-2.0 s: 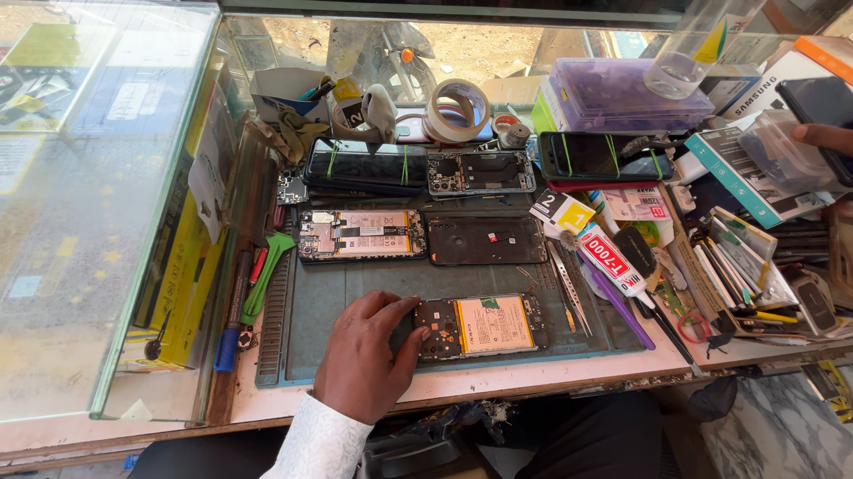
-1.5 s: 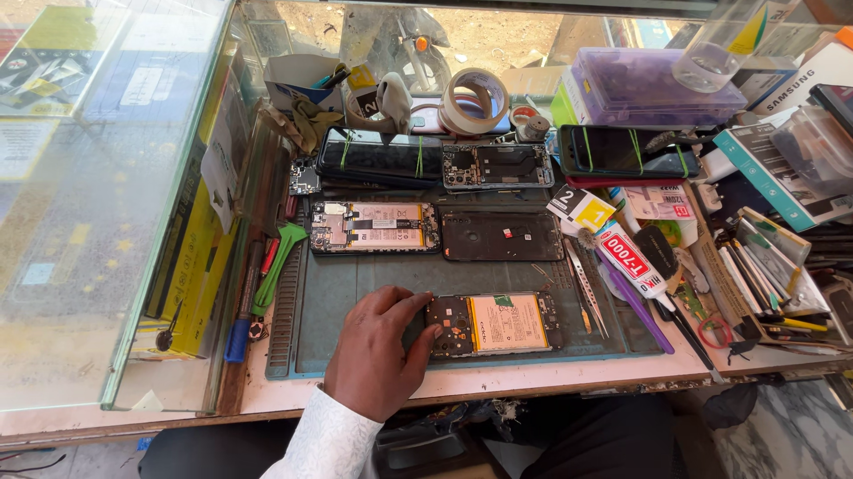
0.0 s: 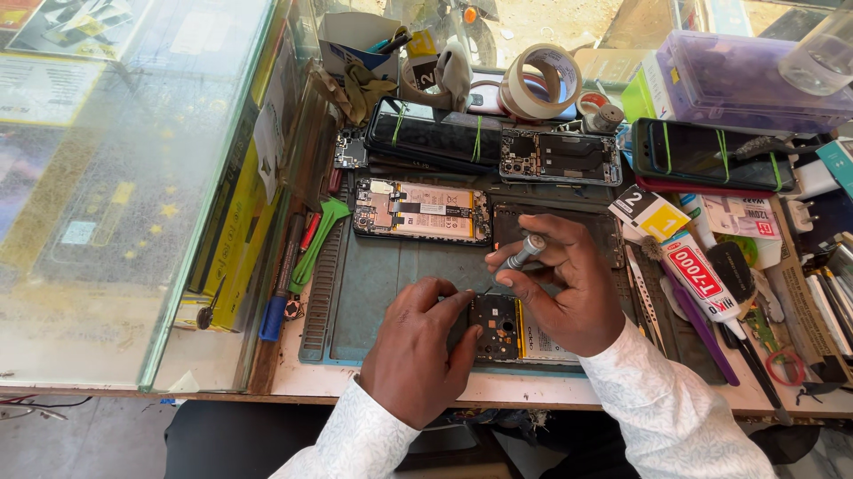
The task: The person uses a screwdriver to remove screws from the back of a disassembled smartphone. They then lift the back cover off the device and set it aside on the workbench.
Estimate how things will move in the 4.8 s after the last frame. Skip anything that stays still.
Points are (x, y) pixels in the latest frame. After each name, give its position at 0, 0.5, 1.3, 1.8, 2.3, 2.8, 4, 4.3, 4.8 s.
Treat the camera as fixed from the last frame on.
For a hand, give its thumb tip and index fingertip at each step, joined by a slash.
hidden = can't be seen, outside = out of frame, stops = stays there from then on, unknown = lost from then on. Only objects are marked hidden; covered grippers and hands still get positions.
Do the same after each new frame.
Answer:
small grey precision screwdriver: (517, 259) (512, 264) (511, 269) (513, 269) (511, 269) (513, 268) (620, 201) (611, 209) (612, 209)
right hand: (504, 280)/(526, 223) (500, 286)/(514, 235) (516, 286)/(494, 246) (523, 283)/(498, 239) (515, 285)/(498, 237) (512, 281)/(499, 238) (595, 211)/(615, 182) (591, 213)/(607, 198) (591, 213)/(609, 200)

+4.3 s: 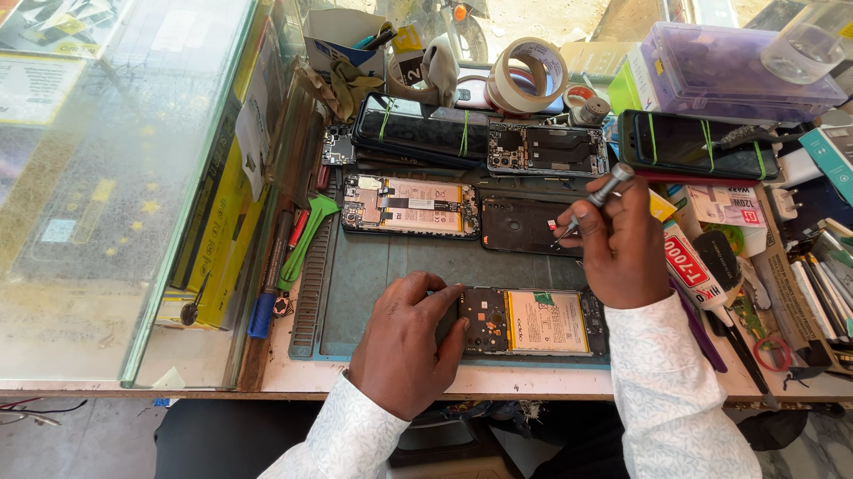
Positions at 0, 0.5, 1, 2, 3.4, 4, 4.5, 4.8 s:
small grey precision screwdriver: (596, 200) (596, 200) (529, 250) (521, 264) (523, 258) stops
right hand: (576, 204)/(591, 189) (576, 205)/(594, 191) (515, 270)/(520, 209) (514, 287)/(504, 236) (533, 273)/(509, 223) (529, 269)/(509, 220) (540, 267)/(513, 217) (536, 264)/(515, 219)

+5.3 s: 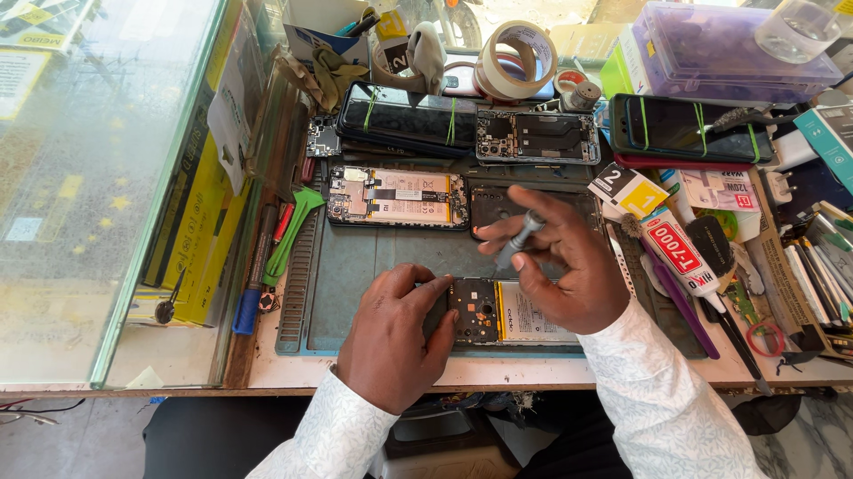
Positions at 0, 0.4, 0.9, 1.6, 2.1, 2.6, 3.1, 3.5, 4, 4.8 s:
small grey precision screwdriver: (516, 241) (578, 191) (583, 190) (587, 192) (537, 222) (481, 264) (481, 268) (467, 272) (471, 263) (475, 260)
right hand: (518, 258)/(518, 186) (561, 202)/(606, 135) (561, 204)/(626, 128) (566, 195)/(587, 177) (519, 240)/(539, 193) (471, 289)/(475, 232) (464, 295)/(476, 242) (460, 300)/(453, 244) (472, 278)/(458, 232) (483, 271)/(463, 225)

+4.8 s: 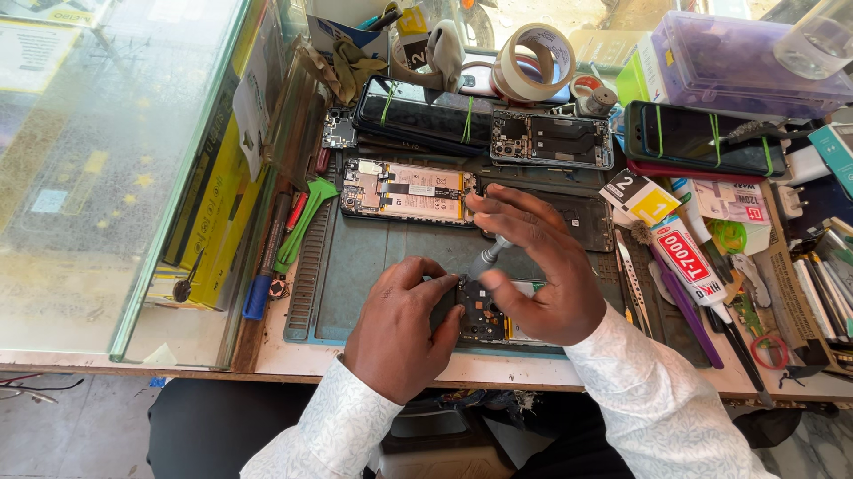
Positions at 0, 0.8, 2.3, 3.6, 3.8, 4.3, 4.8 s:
small grey precision screwdriver: (489, 254) (490, 257) (566, 200) (552, 233) (504, 265) (497, 269) (490, 273)
right hand: (496, 266)/(480, 218) (511, 266)/(480, 220) (552, 220)/(599, 150) (532, 255)/(557, 195) (491, 289)/(503, 222) (476, 296)/(492, 242) (475, 298)/(473, 243)

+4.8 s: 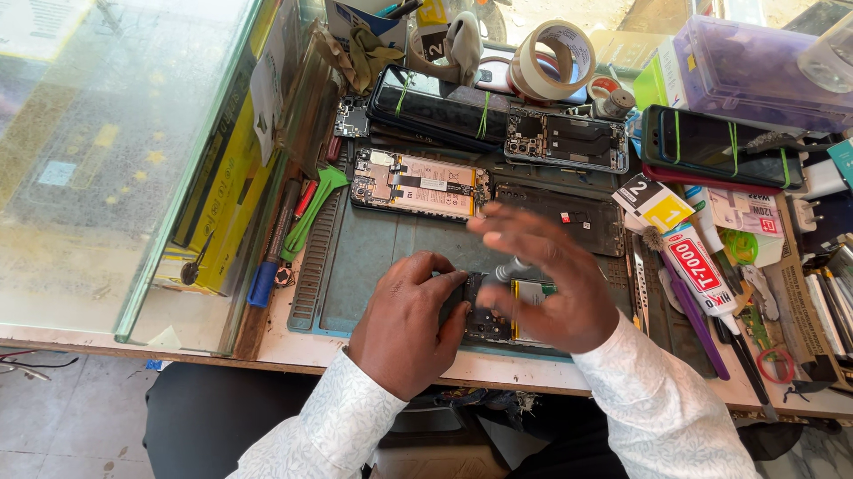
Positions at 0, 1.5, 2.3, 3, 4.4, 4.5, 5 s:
small grey precision screwdriver: (507, 271) (506, 267) (508, 263) (508, 264) (552, 228) (591, 206) (616, 198)
right hand: (489, 296)/(492, 240) (516, 271)/(500, 228) (520, 272)/(500, 225) (520, 270)/(501, 225) (538, 254)/(583, 169) (563, 226)/(610, 160) (595, 199)/(611, 192)

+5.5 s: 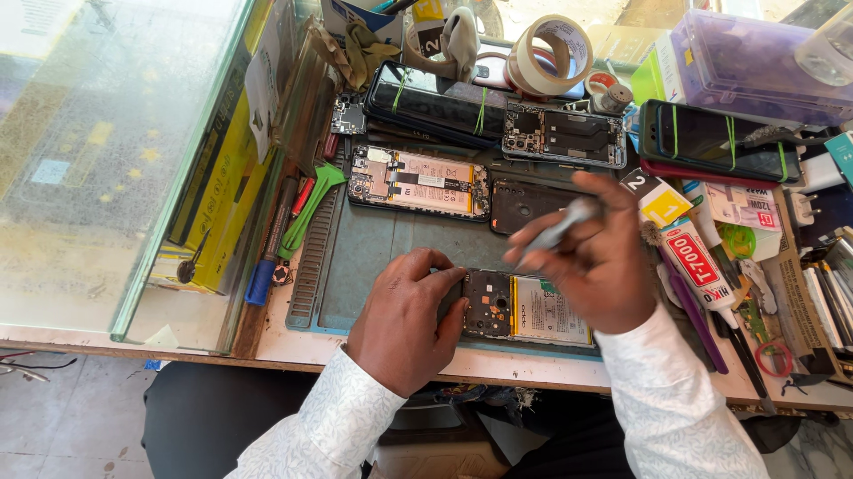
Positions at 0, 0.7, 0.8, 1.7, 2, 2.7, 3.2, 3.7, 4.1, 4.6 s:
small grey precision screwdriver: (553, 234) (500, 276) stops
right hand: (535, 257)/(565, 191) (484, 308)/(497, 248) (482, 312)/(499, 251) (491, 289)/(484, 243) (499, 288)/(485, 245) (504, 285)/(486, 240) (506, 285)/(488, 242) (504, 285)/(489, 242) (524, 281)/(489, 243) (519, 276)/(487, 240)

